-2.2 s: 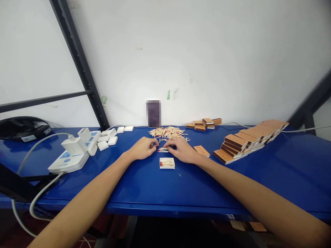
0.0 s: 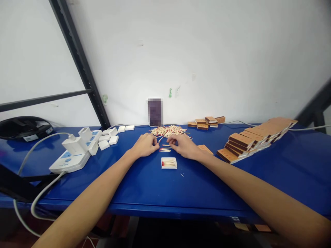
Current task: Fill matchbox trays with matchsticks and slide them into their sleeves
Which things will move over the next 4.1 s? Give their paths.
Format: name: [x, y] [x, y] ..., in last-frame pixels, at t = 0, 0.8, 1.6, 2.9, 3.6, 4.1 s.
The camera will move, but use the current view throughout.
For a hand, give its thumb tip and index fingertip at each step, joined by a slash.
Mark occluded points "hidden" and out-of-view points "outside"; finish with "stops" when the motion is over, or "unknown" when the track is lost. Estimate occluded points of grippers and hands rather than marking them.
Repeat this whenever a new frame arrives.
left hand: [157, 145]/[156, 147] [158, 142]/[160, 141] [158, 143]/[159, 144] [155, 141]/[161, 141] [155, 141]/[155, 142] [153, 142]/[157, 144]
right hand: [171, 144]/[167, 144] [170, 143]/[165, 145] [168, 147]/[160, 145] [172, 145]/[163, 145] [171, 144]/[166, 146] [168, 146]/[162, 146]

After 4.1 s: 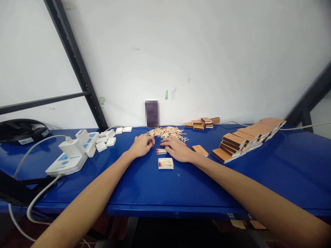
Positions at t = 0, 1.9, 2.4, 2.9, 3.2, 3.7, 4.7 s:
small bunch of red-tipped matchsticks: [161, 151] [163, 150] [160, 151] [161, 150] [162, 149] [163, 151] [165, 161]
right hand: [165, 147]/[159, 148] [163, 153]/[159, 148] [162, 151]/[159, 151] [162, 151]/[159, 152] [163, 151]/[160, 150] [164, 151]/[163, 152] [167, 163]/[165, 163]

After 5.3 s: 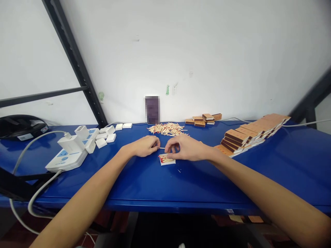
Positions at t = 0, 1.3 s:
left hand: [159, 147]/[159, 149] [164, 159]/[159, 158]

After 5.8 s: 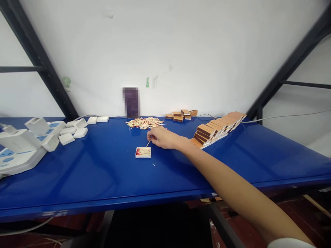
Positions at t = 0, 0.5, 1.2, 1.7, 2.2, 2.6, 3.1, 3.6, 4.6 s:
right hand: [155, 140]/[150, 143] [148, 142]/[150, 144] [157, 131]/[154, 132] [150, 134]/[151, 137] [153, 129]/[151, 132] [162, 130]/[161, 133] [158, 136]/[158, 139] [152, 136]/[149, 138] [156, 135]/[153, 140]

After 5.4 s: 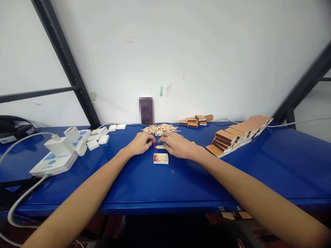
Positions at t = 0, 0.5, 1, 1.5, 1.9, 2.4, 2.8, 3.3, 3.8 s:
small bunch of red-tipped matchsticks: [160, 147] [160, 147] [160, 148] [160, 147] [160, 147] [161, 156] stops
left hand: [152, 142]/[156, 144] [159, 145]/[158, 141] [161, 147]/[157, 148] [161, 147]/[157, 149] [160, 147]/[156, 151] [161, 156]/[157, 159] [159, 152]/[157, 154] [160, 158]/[156, 159] [161, 158]/[158, 156]
right hand: [165, 144]/[158, 143] [163, 146]/[162, 147] [163, 147]/[165, 150] [163, 148]/[165, 150] [162, 148]/[165, 149] [163, 158]/[168, 160] [171, 157]/[171, 158] [168, 157]/[170, 158] [167, 154]/[167, 157]

